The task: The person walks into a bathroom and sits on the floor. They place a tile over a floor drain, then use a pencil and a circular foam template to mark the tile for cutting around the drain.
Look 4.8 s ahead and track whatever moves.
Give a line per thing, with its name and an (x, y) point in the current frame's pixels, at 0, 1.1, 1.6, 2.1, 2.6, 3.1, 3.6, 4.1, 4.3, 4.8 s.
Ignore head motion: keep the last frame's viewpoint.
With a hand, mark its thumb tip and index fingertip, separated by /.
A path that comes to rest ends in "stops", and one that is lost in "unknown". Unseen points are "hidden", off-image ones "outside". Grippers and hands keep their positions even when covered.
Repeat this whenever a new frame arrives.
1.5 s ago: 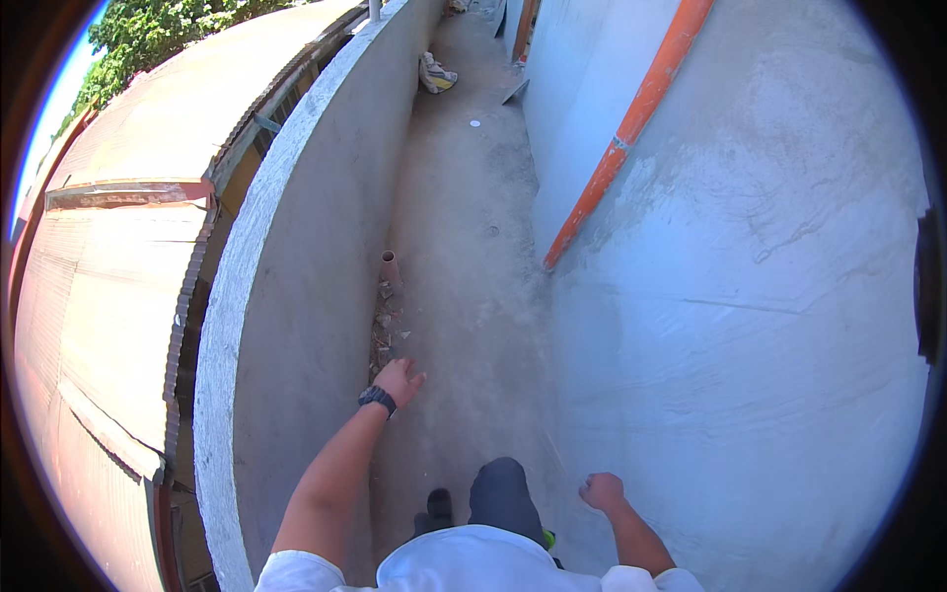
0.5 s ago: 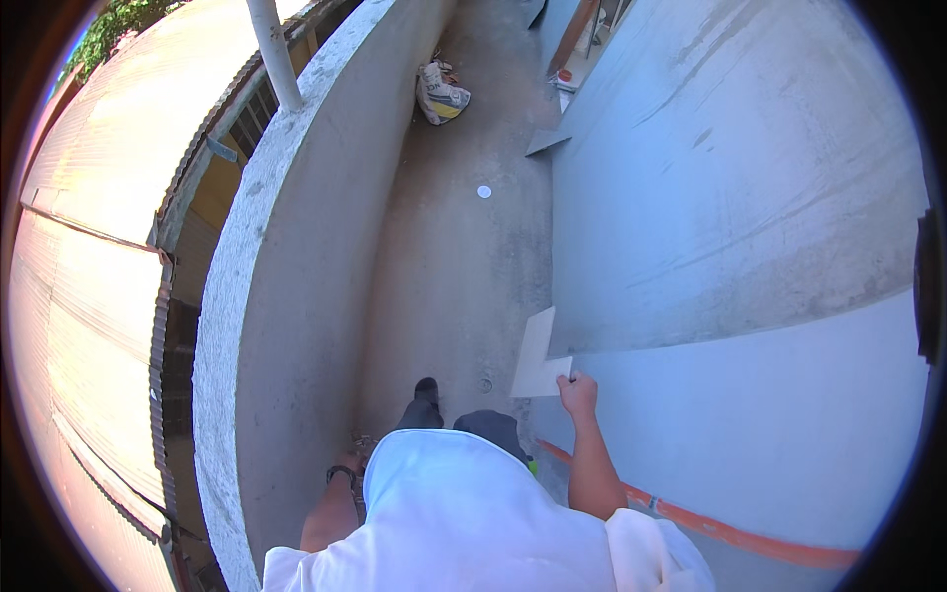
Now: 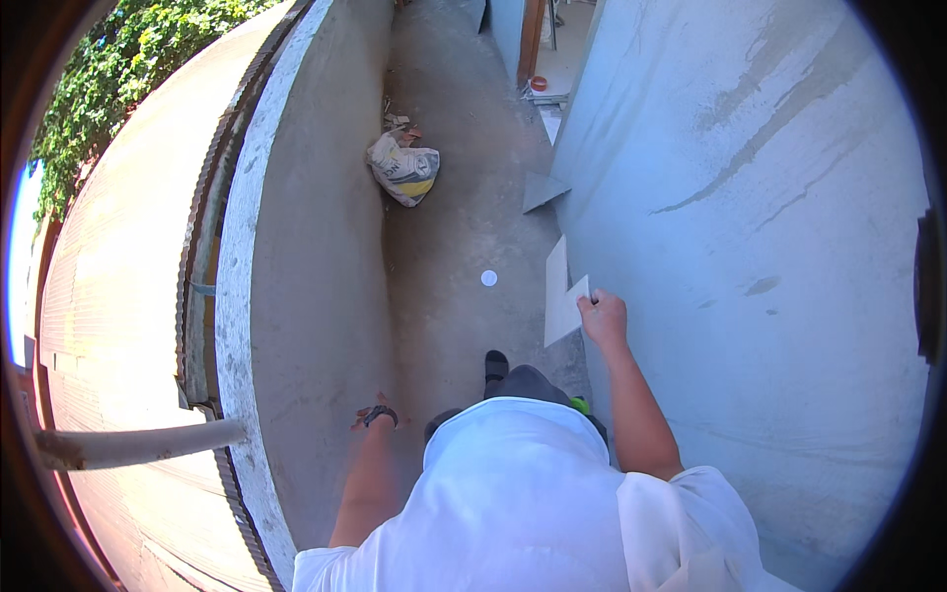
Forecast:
L-shaped beige tile: (561, 299) (527, 44) (602, 50) (655, 86) (672, 108) (715, 122) (721, 123) (735, 135) (730, 141) (725, 152)
left hand: (394, 408)/(387, 396) (413, 70)/(408, 66) (481, 39)/(478, 40) (568, 27)/(563, 31) (618, 43)/(613, 45) (700, 77)/(695, 80) (691, 88)/(689, 91) (702, 95)/(707, 102) (725, 110)/(717, 115) (694, 101)/(688, 101)
right hand: (580, 298)/(591, 310) (531, 45)/(530, 51) (605, 55)/(599, 55) (652, 91)/(648, 88) (671, 113)/(667, 110) (710, 119)/(703, 116) (712, 116)/(707, 115) (720, 123)/(713, 123) (717, 131)/(711, 130) (724, 155)/(720, 150)

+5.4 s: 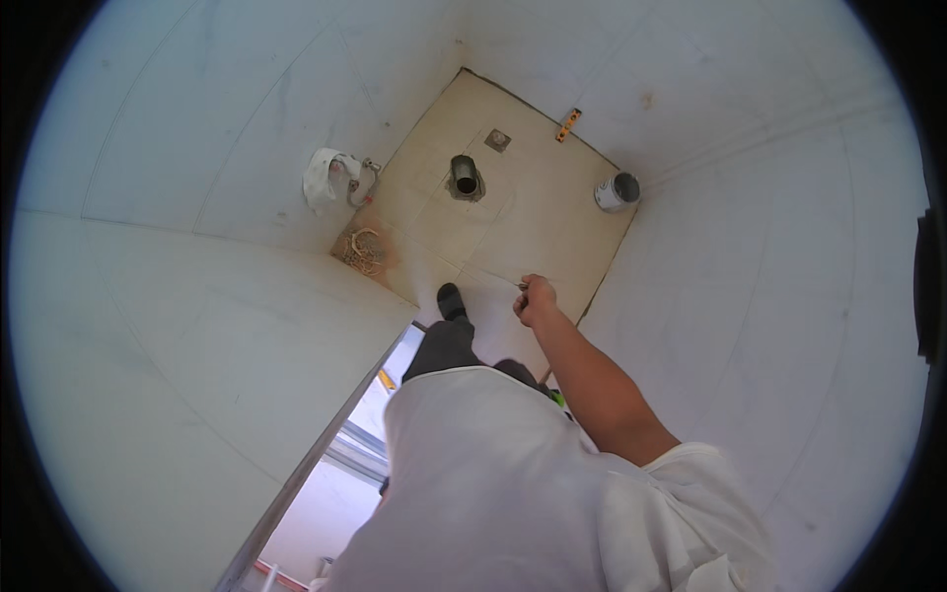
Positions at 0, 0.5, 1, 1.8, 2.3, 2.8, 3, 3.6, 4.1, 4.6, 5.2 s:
L-shaped beige tile: (503, 280) (498, 181) (517, 151) (435, 191) (432, 232) (439, 239) (438, 236) (444, 226) (444, 226) (444, 226) (439, 241)
left hand: (407, 467)/(398, 462) (449, 412)/(439, 405) (490, 223)/(484, 237) (407, 238)/(406, 243) (415, 259)/(411, 260) (421, 262)/(417, 264) (420, 262)/(416, 265) (414, 167)/(405, 162) (487, 138)/(488, 142) (423, 195)/(405, 190) (446, 257)/(428, 269)
right hand: (524, 275)/(525, 284) (513, 198)/(522, 201) (521, 183)/(527, 183) (448, 194)/(453, 194) (470, 233)/(474, 235) (476, 248)/(484, 247) (480, 246)/(487, 244) (484, 128)/(495, 130) (484, 97)/(470, 82) (489, 118)/(500, 117) (513, 154)/(511, 151)

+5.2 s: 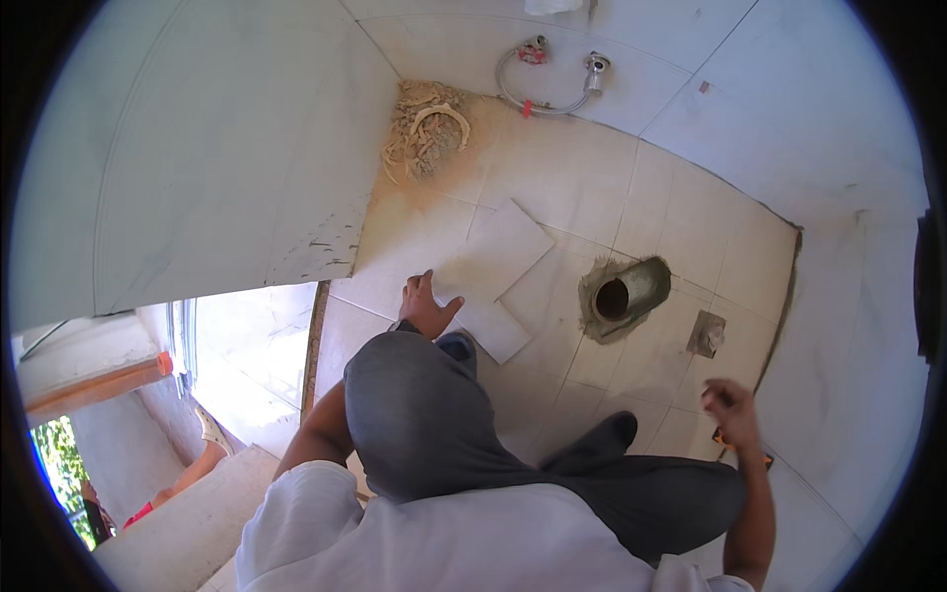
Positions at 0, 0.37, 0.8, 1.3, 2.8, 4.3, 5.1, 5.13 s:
L-shaped beige tile: (490, 275) (491, 279) (487, 284) (483, 278) (612, 294) (610, 301) stops
left hand: (458, 302)/(425, 271) (447, 306)/(425, 296) (441, 312)/(436, 309) (434, 306)/(438, 308) (556, 303)/(550, 305) (568, 308)/(563, 313) stops
right hand: (702, 398)/(706, 383) (621, 293)/(627, 275) (528, 261)/(544, 244) (538, 249)/(550, 241) (669, 284)/(680, 278) (670, 287)/(680, 285) stops

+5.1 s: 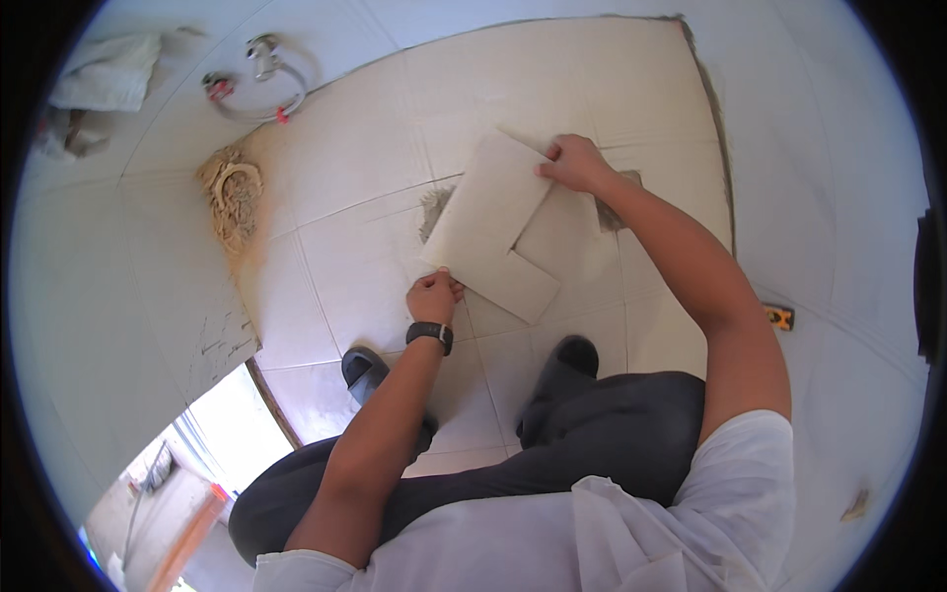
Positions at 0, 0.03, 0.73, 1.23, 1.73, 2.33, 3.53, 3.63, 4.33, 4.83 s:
L-shaped beige tile: (485, 225) (487, 223) (511, 217) (508, 217) stops
left hand: (441, 264)/(443, 272) (443, 263)/(446, 272) (472, 258)/(468, 256) (475, 268)/(477, 258) (460, 271)/(463, 260) (499, 280)/(493, 278) (503, 284)/(500, 270) (502, 285)/(499, 271) (514, 291)/(499, 273) (510, 292)/(497, 272)
right hand: (535, 170)/(549, 161) (538, 169)/(554, 161) (571, 161)/(585, 159) (566, 161)/(581, 156) (565, 161)/(580, 155) (565, 158)/(578, 154) (571, 155)/(580, 151) (569, 154)/(578, 151) (566, 158)/(576, 152) (564, 160)/(578, 151)

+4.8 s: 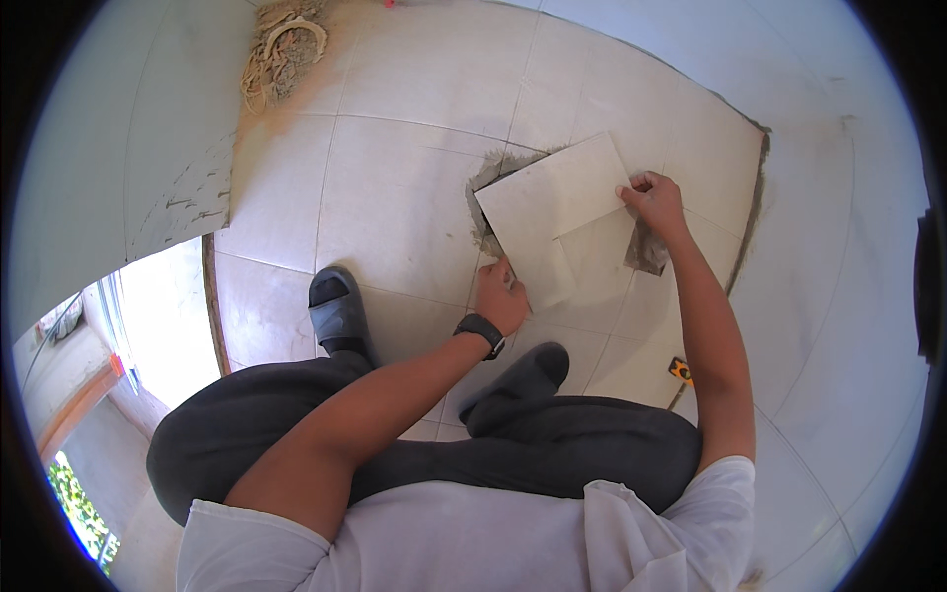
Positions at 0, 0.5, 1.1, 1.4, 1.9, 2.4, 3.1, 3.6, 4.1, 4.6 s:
L-shaped beige tile: (542, 209) (539, 209) (553, 207) (562, 211) (551, 201) stops
left hand: (515, 282)/(510, 258) (480, 233)/(473, 221) (488, 94)/(494, 86) (482, 135)/(491, 113) (486, 161)/(518, 152) (501, 165)/(544, 153) (517, 155)/(555, 150) (523, 152)/(554, 140) stops
right hand: (620, 191)/(633, 190) (619, 187)/(632, 183) (621, 230)/(640, 217) (566, 305)/(601, 274) (525, 297)/(574, 263) (533, 297)/(576, 267) stops

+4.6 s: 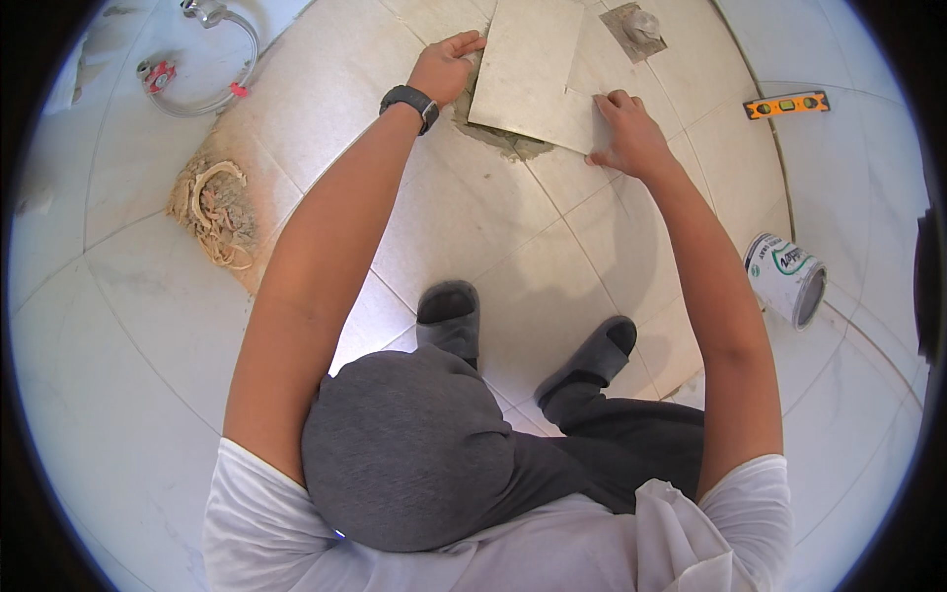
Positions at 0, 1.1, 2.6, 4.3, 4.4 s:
L-shaped beige tile: (528, 74) (534, 77) (541, 82) (569, 116) (569, 112)
left hand: (464, 67)/(475, 35) (465, 64)/(482, 36) (529, 87)/(528, 49) (559, 89)/(561, 79) (549, 91)/(566, 91)

